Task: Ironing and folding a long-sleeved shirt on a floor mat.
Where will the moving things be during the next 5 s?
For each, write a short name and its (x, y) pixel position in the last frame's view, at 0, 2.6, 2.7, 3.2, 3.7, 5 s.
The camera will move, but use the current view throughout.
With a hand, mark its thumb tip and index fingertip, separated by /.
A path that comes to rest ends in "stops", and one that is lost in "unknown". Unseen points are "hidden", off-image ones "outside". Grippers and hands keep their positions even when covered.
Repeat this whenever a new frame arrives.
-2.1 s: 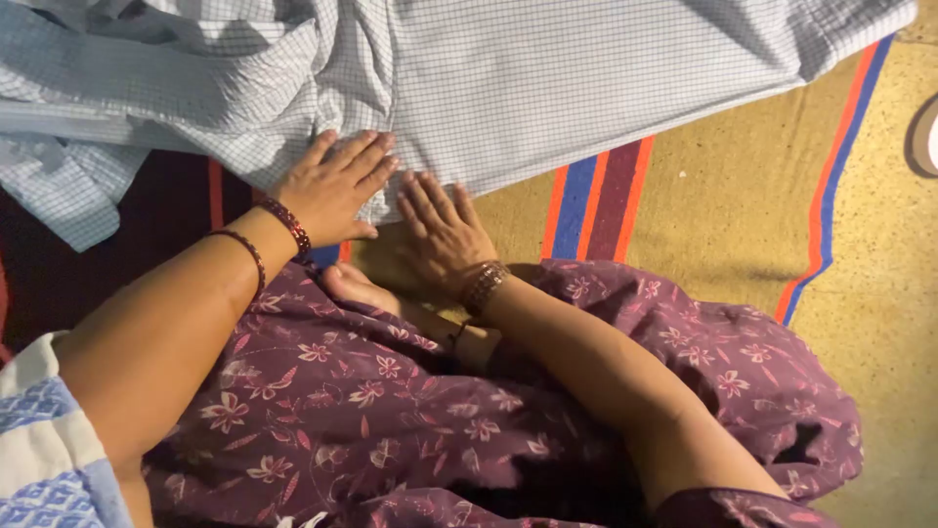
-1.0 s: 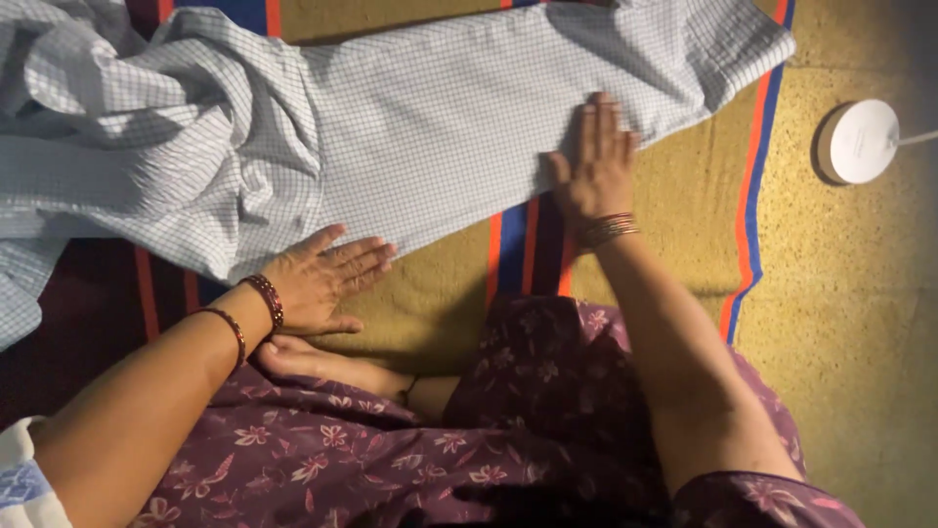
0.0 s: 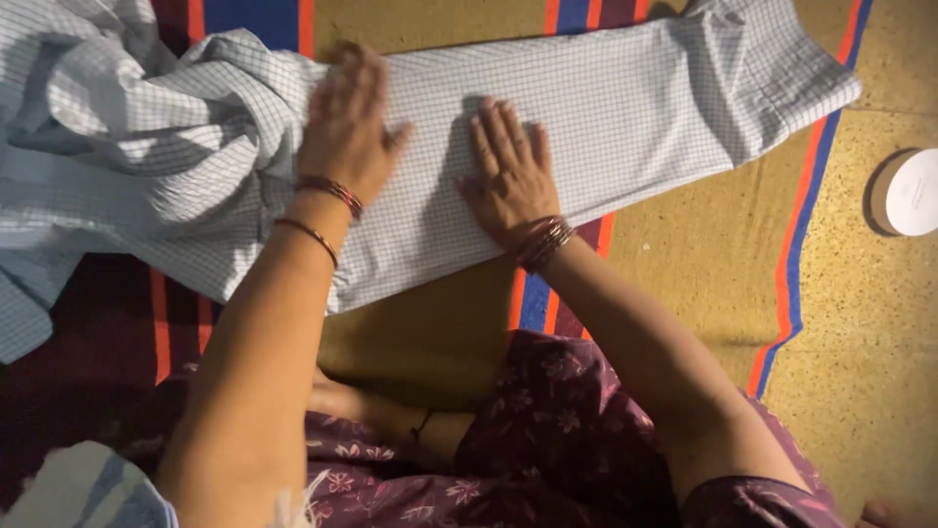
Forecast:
white checked long-sleeved shirt: (271, 169) (348, 177) (280, 170) (310, 176) (301, 213) (330, 210)
left hand: (416, 133)/(390, 64) (352, 88)/(341, 88) (395, 125)/(398, 114) (439, 187)/(404, 125) (421, 312)/(429, 251) (418, 307)/(433, 250)

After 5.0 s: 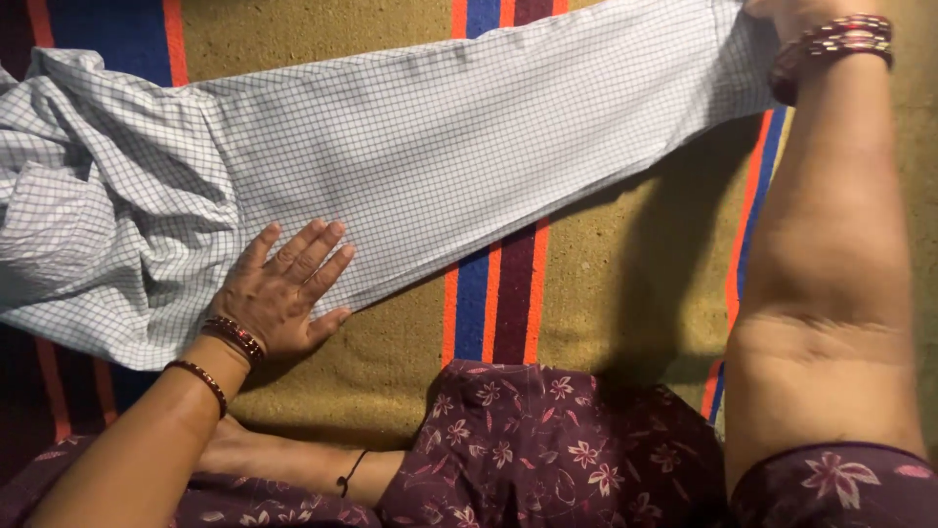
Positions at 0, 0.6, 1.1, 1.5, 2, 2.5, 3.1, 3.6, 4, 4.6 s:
white checked long-sleeved shirt: (191, 213) (193, 218) (57, 212) stops
teal and black electric iron: hidden hidden hidden outside outside outside outside (535, 245) (572, 218) (549, 246)
left hand: (345, 309)/(350, 246) (342, 305)/(346, 242) (337, 315)/(339, 251) (354, 326)/(358, 264) (363, 289)/(345, 233) (355, 301)/(360, 244) (335, 347)/(329, 273) (329, 328)/(325, 258) (329, 329)/(326, 260) (338, 324)/(316, 251)
right hand: (778, 25)/(786, 10) (772, 51)/(805, 26) (789, 50)/(836, 13) (452, 252)/(469, 185) (590, 191)/(636, 140) (564, 146)/(618, 77) outside (608, 207)/(621, 175) (639, 213)/(620, 180) (601, 240)/(589, 207)

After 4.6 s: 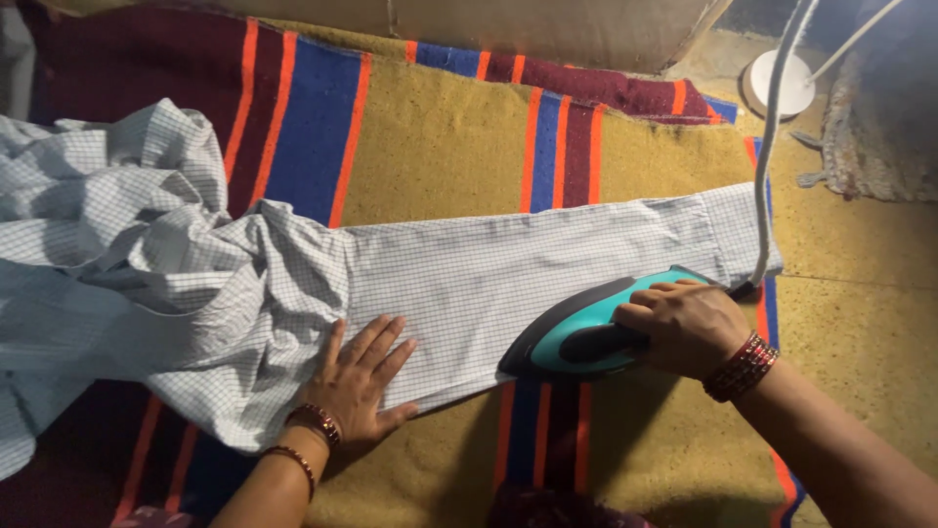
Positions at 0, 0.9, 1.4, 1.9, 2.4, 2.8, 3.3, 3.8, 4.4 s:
white checked long-sleeved shirt: (249, 293) (249, 293) (249, 293) (249, 293) (233, 296) (231, 290) (232, 285) (243, 280) (243, 284)
teal and black electric iron: (608, 326) (574, 381) (508, 402) (459, 433) (456, 433) (474, 420) (512, 418) (467, 435) (437, 391)
left hand: (413, 406)/(410, 340) (367, 443)/(371, 341) (328, 407)/(347, 342) (286, 473)/(288, 411) (344, 430)/(344, 403) (345, 439)/(345, 408) (344, 432)/(340, 417) (342, 416)/(348, 410) (328, 410)/(334, 405)
right hand: (633, 345)/(623, 320) (572, 371)/(572, 353) (520, 382)/(517, 370) (484, 398)/(480, 385) (477, 400)/(472, 386) (497, 390)/(491, 380) (531, 387)/(527, 370) (452, 417)/(486, 377) (462, 341)/(501, 328)

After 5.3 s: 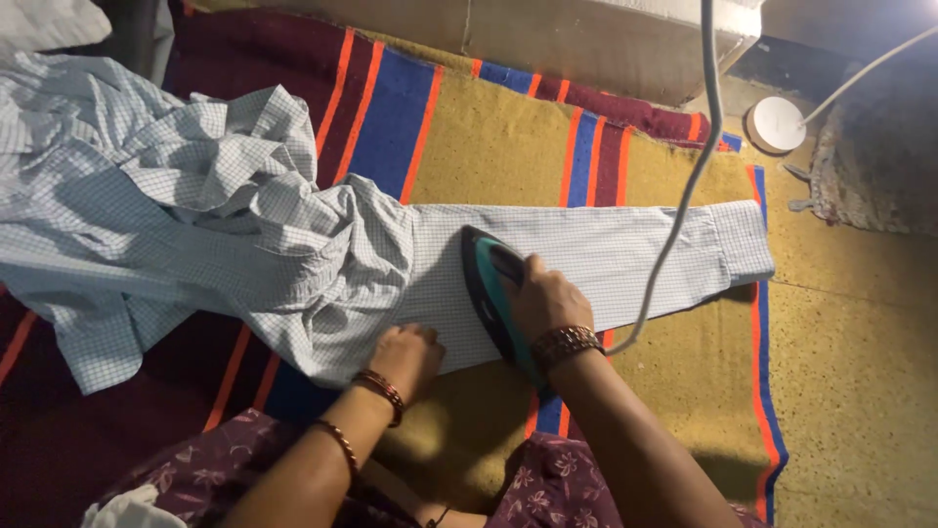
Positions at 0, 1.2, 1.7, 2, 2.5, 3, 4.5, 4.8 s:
teal and black electric iron: (506, 298) (651, 280) (700, 257) (696, 256) (681, 297) (665, 245) (653, 286) (642, 258)
left hand: (429, 354)/(431, 355) (494, 380)/(485, 317) (496, 372)/(491, 315) (495, 370)/(491, 315) stops
right hand: (503, 277)/(531, 276) (665, 248)/(694, 256) (718, 223)/(748, 233) (710, 225)/(738, 230) (691, 268)/(722, 275) (678, 213)/(707, 220) (664, 259)/(696, 270) (649, 230)/(681, 239)

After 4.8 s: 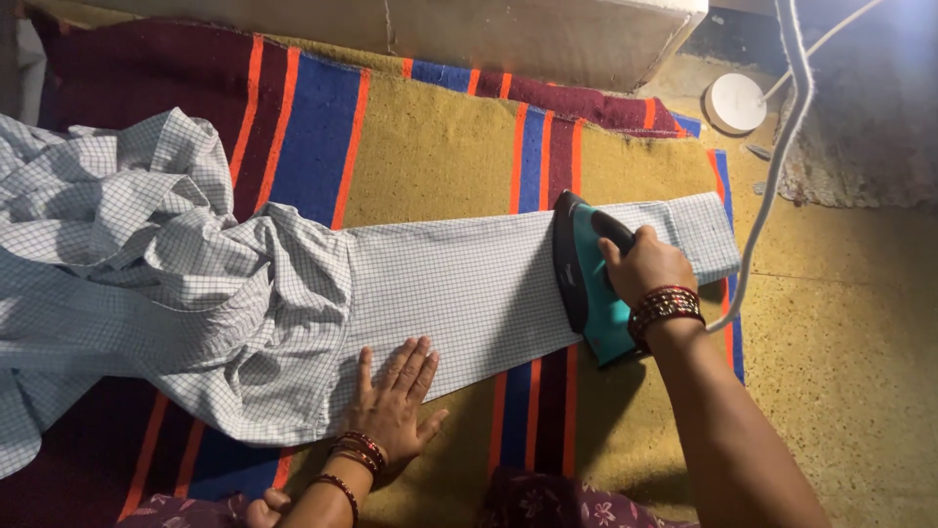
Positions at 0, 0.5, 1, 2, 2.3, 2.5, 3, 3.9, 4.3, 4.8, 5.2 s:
teal and black electric iron: (598, 276) (569, 324) (549, 294) (507, 333) (475, 284) (462, 306) (402, 369) (371, 329) (387, 397) (409, 397) (388, 398)
left hand: (442, 411)/(433, 352) (442, 409)/(433, 352) (439, 410)/(435, 351) (356, 506)/(337, 416) (313, 458)/(291, 376) (306, 425)/(282, 358) (305, 437)/(285, 368) (281, 396)/(260, 358) (277, 400)/(252, 369) (275, 390)/(249, 359) (276, 386)/(248, 350)
right hand: (602, 245)/(637, 251) (574, 297)/(606, 300) (554, 261)/(585, 269) (506, 302)/(538, 307) (473, 243)/(511, 249) (456, 273)/(493, 269) (398, 342)/(438, 337) (360, 302)/(401, 291) (384, 389)/(422, 368) (420, 411)/(429, 374) (401, 414)/(395, 392)

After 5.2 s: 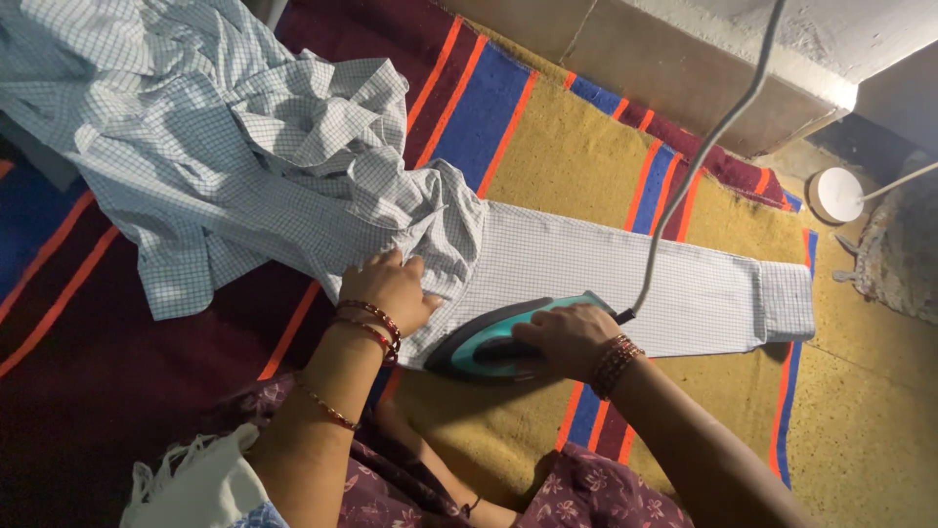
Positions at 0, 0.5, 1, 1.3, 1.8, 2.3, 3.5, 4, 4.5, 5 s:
teal and black electric iron: (516, 340) (490, 331) (481, 321) (491, 318) (524, 322) (552, 328) (647, 348) (692, 334) (733, 329) (753, 312)
left hand: (437, 300)/(413, 263) (440, 299)/(415, 261) (439, 297)/(417, 261) (441, 298)/(419, 262) (444, 301)/(423, 267) (443, 307)/(426, 273) (443, 328)/(433, 283) stops
right hand: (526, 356)/(522, 337) (504, 335)/(499, 333) (498, 319)/(497, 322) (503, 320)/(502, 323) (537, 327)/(536, 326) (573, 332)/(568, 328) (669, 352)/(685, 329) (710, 326)/(740, 329) (757, 317)/(790, 331) (776, 300)/(814, 297)

